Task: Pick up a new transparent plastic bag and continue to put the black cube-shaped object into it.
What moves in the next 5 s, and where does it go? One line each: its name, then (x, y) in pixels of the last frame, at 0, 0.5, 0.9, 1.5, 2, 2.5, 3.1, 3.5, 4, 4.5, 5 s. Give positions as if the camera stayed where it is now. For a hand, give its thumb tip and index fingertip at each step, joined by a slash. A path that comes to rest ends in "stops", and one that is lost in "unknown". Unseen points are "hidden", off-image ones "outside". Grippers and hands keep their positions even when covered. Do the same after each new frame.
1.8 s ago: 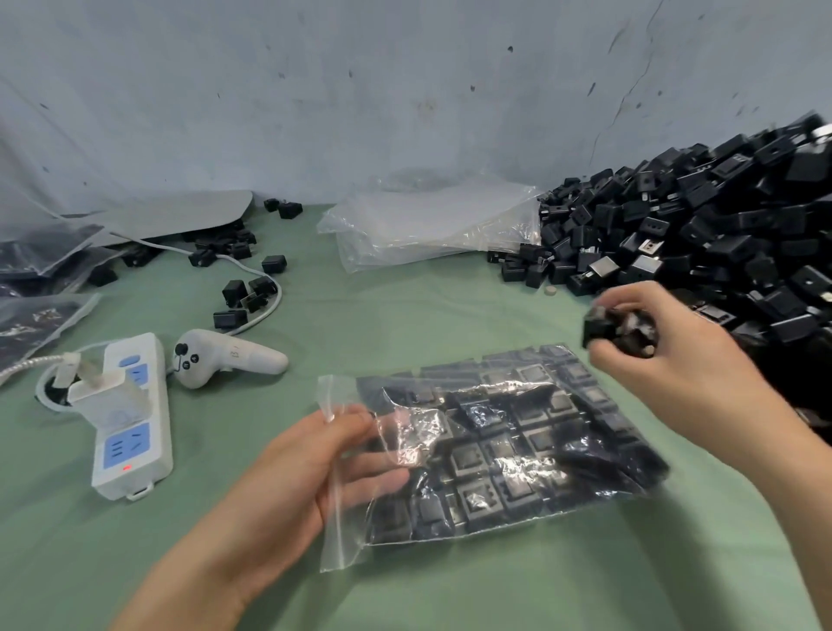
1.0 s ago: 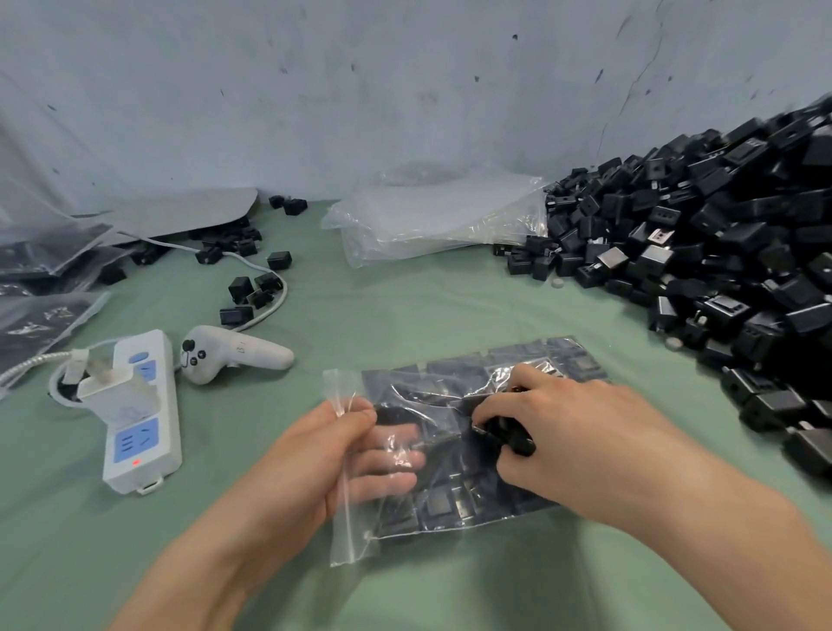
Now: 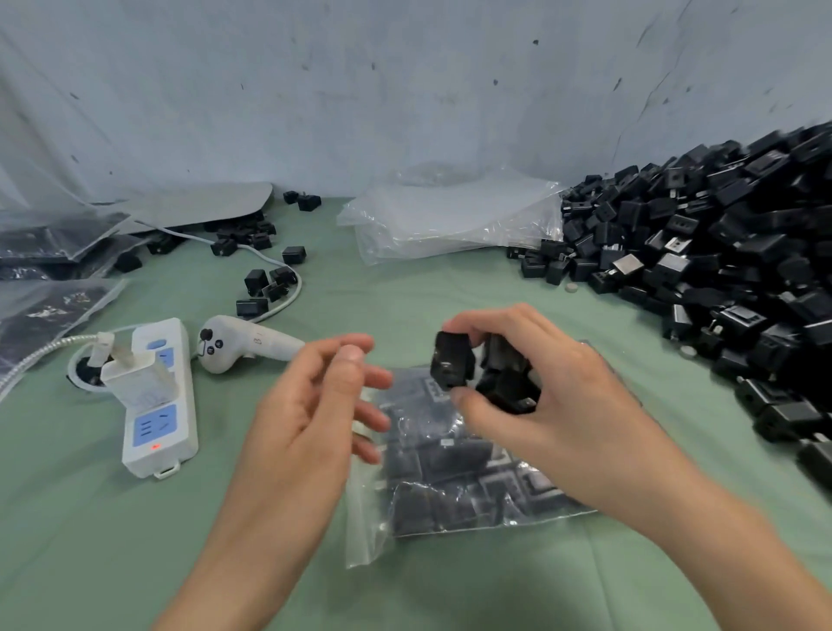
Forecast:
handful of black chargers: (504, 375) (467, 401) (562, 339) (560, 358) (555, 383) (541, 420) (527, 424) (524, 426) (556, 421) (547, 422) (472, 402)
black cube charger: (452, 359) (380, 381) (324, 431) (350, 436) hidden hidden hidden hidden hidden hidden hidden
left hand: (353, 353)/(380, 345) (403, 390)/(401, 384) (351, 464)/(325, 418) (348, 473)/(342, 413) (340, 427)/(336, 389) (397, 449)/(391, 392) (404, 444)/(400, 399) (417, 452)/(419, 405) (415, 451)/(424, 403) (416, 459)/(425, 405) (378, 382)/(392, 360)
right hand: (463, 396)/(448, 337) (422, 419)/(397, 339) (521, 348)/(533, 277) (520, 362)/(533, 295) (514, 394)/(504, 388) (499, 435)/(487, 396) (495, 444)/(480, 403) (491, 445)/(471, 405) (517, 433)/(504, 389) (509, 434)/(494, 397) (442, 346)/(420, 367)

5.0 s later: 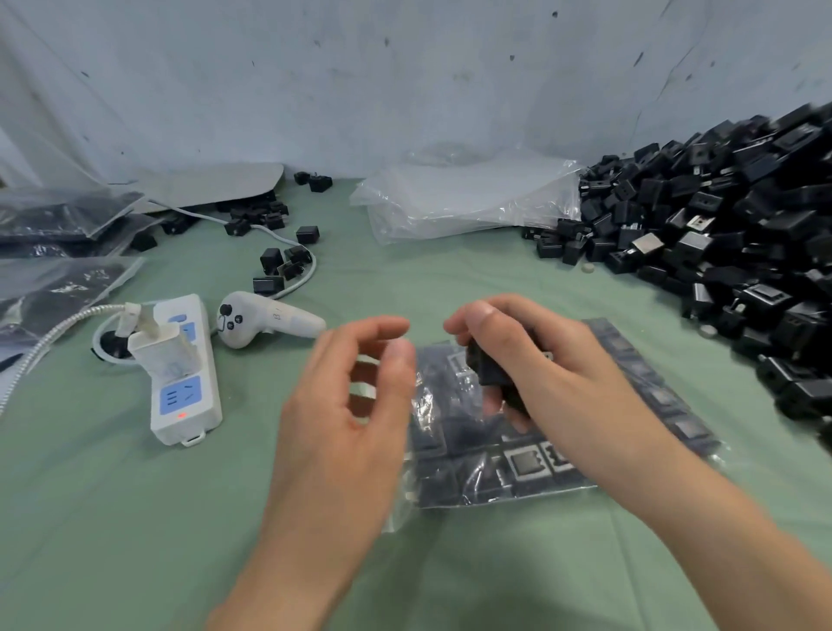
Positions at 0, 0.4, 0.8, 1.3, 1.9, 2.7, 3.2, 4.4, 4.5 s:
clear zip bag of black chargers: (523, 420) (523, 420) (523, 420) (536, 412) (535, 421) (529, 416) (527, 416) (541, 417) (541, 417)
handful of black chargers: (501, 367) (518, 408) (543, 342) (523, 367) (597, 353) (564, 395) (541, 405) (492, 390) (492, 399)
black cube charger: hidden (481, 369) (322, 394) (378, 430) hidden hidden hidden hidden hidden
left hand: (408, 346)/(421, 326) (513, 412)/(497, 344) (366, 401)/(326, 383) (411, 445)/(426, 395) (419, 417)/(414, 408) (413, 413)/(411, 406) (433, 417)/(424, 407) (401, 356)/(433, 347) (426, 357)/(472, 368)
right hand: (473, 310)/(447, 334) (487, 273)/(414, 362) (515, 312)/(490, 298) (483, 362)/(460, 357) (543, 358)/(530, 354) (507, 403)/(492, 361) (491, 403)/(477, 382) (432, 401)/(409, 308) (426, 408)/(399, 319)

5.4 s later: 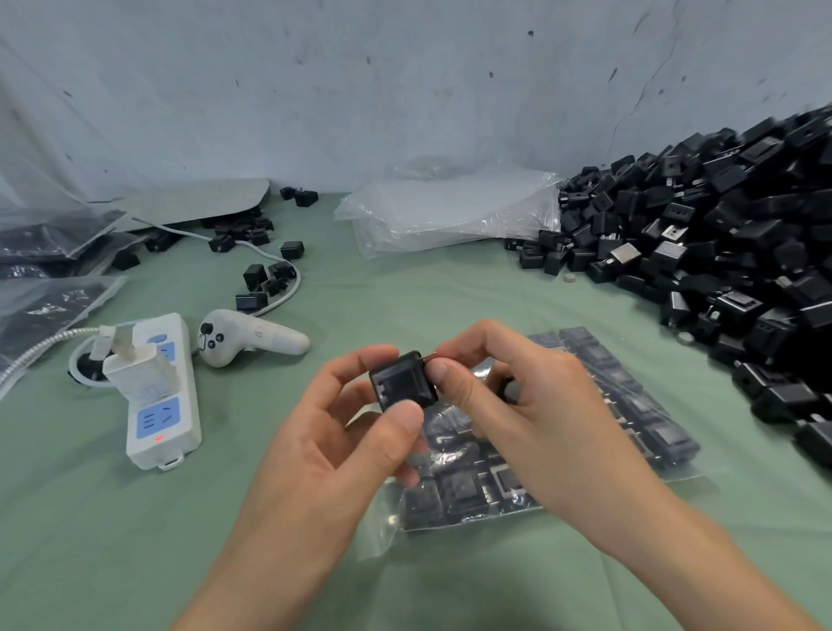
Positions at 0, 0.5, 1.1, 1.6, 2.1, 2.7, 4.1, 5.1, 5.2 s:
handful of black chargers: (507, 388) hidden hidden hidden hidden hidden (482, 393) (442, 376) (444, 371)
black cube charger: (403, 381) (334, 440) (373, 437) hidden hidden hidden hidden hidden hidden
left hand: (413, 419)/(405, 361) (342, 449)/(348, 431) (394, 442)/(390, 413) (390, 427)/(398, 417) (390, 423)/(390, 415) (383, 414)/(380, 413) (446, 407)/(471, 389) (454, 422)/(442, 362) (457, 412)/(434, 373)
right hand: (428, 377)/(436, 388) (535, 318)/(514, 318) (541, 338)/(519, 338) (448, 438)/(438, 395) (440, 439)/(428, 398) (436, 423)/(417, 397) (469, 410)/(411, 322) (430, 392)/(403, 343) (437, 383)/(411, 343)

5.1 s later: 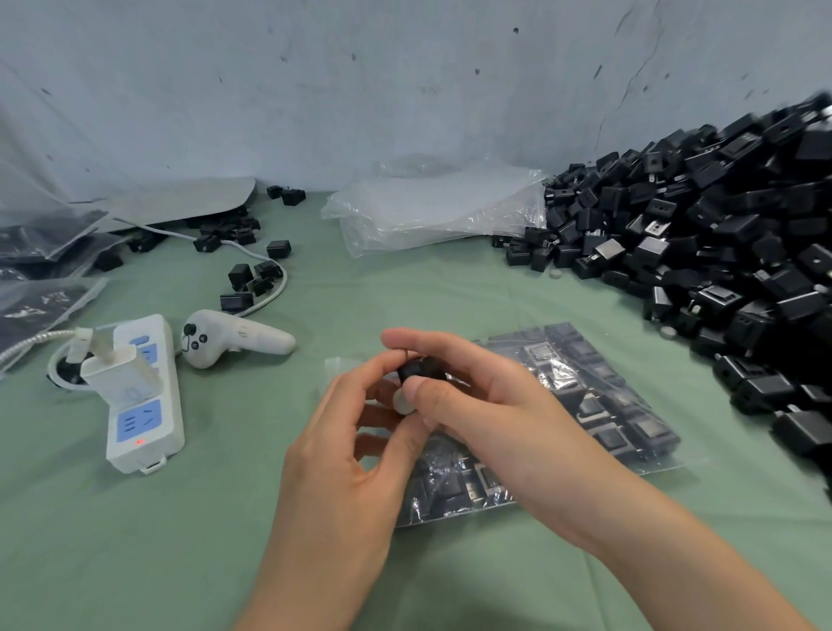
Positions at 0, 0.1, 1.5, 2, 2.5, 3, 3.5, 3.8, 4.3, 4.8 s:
clear zip bag of black chargers: (504, 425) (504, 425) (504, 425) (481, 430) (484, 431) (487, 429) (503, 426) (502, 436) (504, 434) (497, 429)
handful of black chargers: (421, 373) (424, 368) (340, 374) hidden hidden hidden hidden hidden hidden hidden
left hand: (433, 419)/(420, 359) (437, 409)/(412, 371) (327, 390)/(331, 375) (382, 425)/(384, 429) (321, 399)/(338, 396) (363, 409)/(379, 395) (350, 398)/(376, 391) (338, 408)/(361, 398) (317, 408)/(334, 391) (251, 393)/(263, 385)
right hand: (409, 389)/(382, 340) (416, 381)/(391, 340) (413, 381)/(387, 337) (454, 387)/(433, 372) (399, 446)/(386, 395) (391, 442)/(382, 410) (394, 424)/(361, 386) (537, 321)/(518, 285) (673, 358)/(676, 325) (628, 353)/(628, 320)

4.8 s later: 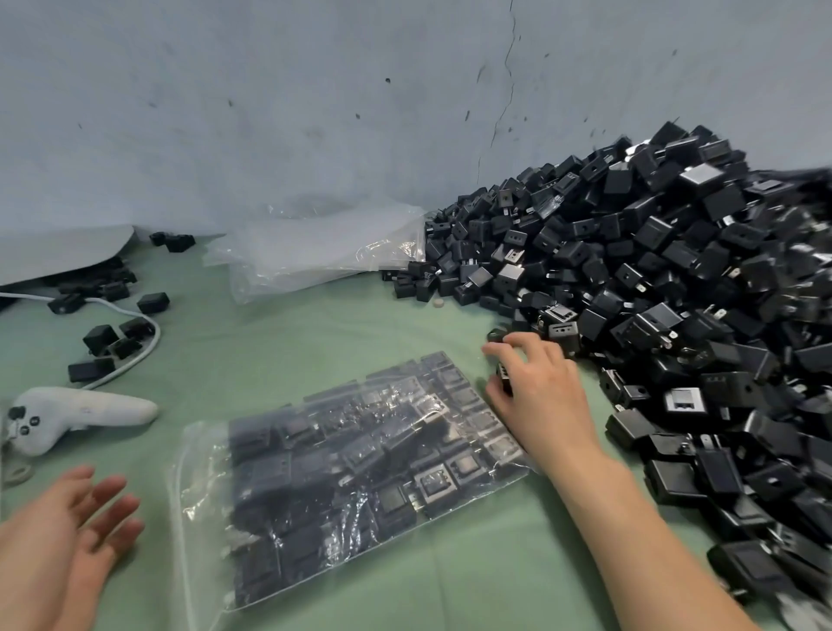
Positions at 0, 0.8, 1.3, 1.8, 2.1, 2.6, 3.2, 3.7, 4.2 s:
handful of black chargers: hidden (517, 362) (516, 374) (528, 396) (542, 359) (364, 399) (319, 447) (516, 333) (505, 356)
black cube charger: hidden hidden hidden hidden hidden (303, 389) (216, 438) (124, 437) (156, 496)
left hand: (83, 480)/(91, 471) (81, 461)/(88, 451) (96, 438)/(106, 424) (86, 448)/(94, 429) (77, 452)/(79, 434) (240, 425)/(240, 371) (249, 472)/(253, 391) (95, 423)/(131, 428) (163, 497)/(170, 475)
right hand: (490, 375)/(490, 343) (495, 366)/(520, 333) (485, 380)/(502, 347) (486, 403)/(521, 397) (538, 306)/(529, 338) (382, 333)/(363, 363) (325, 376)/(288, 405) (483, 321)/(486, 320) (460, 356)/(496, 344)

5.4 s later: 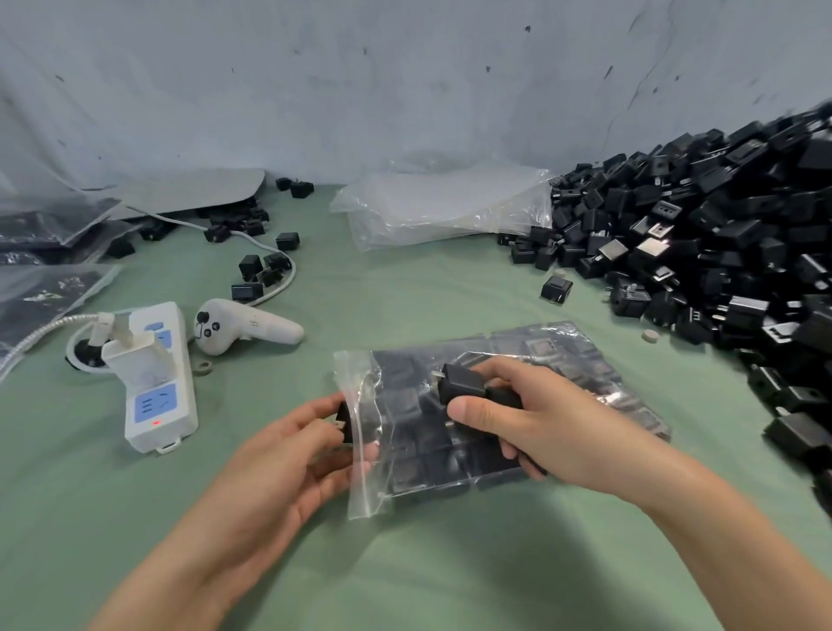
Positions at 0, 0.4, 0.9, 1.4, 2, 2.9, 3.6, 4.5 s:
handful of black chargers: (491, 401) (469, 423) (470, 418) (510, 376) (613, 302) (561, 255) (441, 376) (508, 369)
black cube charger: (348, 422) (362, 456) (365, 455) (398, 442) (414, 424) hidden hidden hidden
black cube charger: (462, 384) (433, 391) (425, 377) (483, 322) (612, 264) hidden (434, 333) (507, 326)
black cube charger: hidden hidden hidden hidden hidden hidden (386, 368) (346, 444)
left hand: (343, 441)/(363, 402) (350, 474)/(382, 433) (369, 451)/(389, 427) (369, 437)/(361, 448) (356, 425)/(346, 446) (356, 416)/(377, 444) (398, 374)/(396, 324) (350, 463)/(370, 429)
right hand: (449, 401)/(459, 394) (425, 404)/(433, 414) (426, 391)/(414, 412) (485, 318)/(458, 351) (602, 257)/(586, 271) (538, 262)/(564, 251) (405, 346)/(411, 337) (483, 320)/(485, 327)

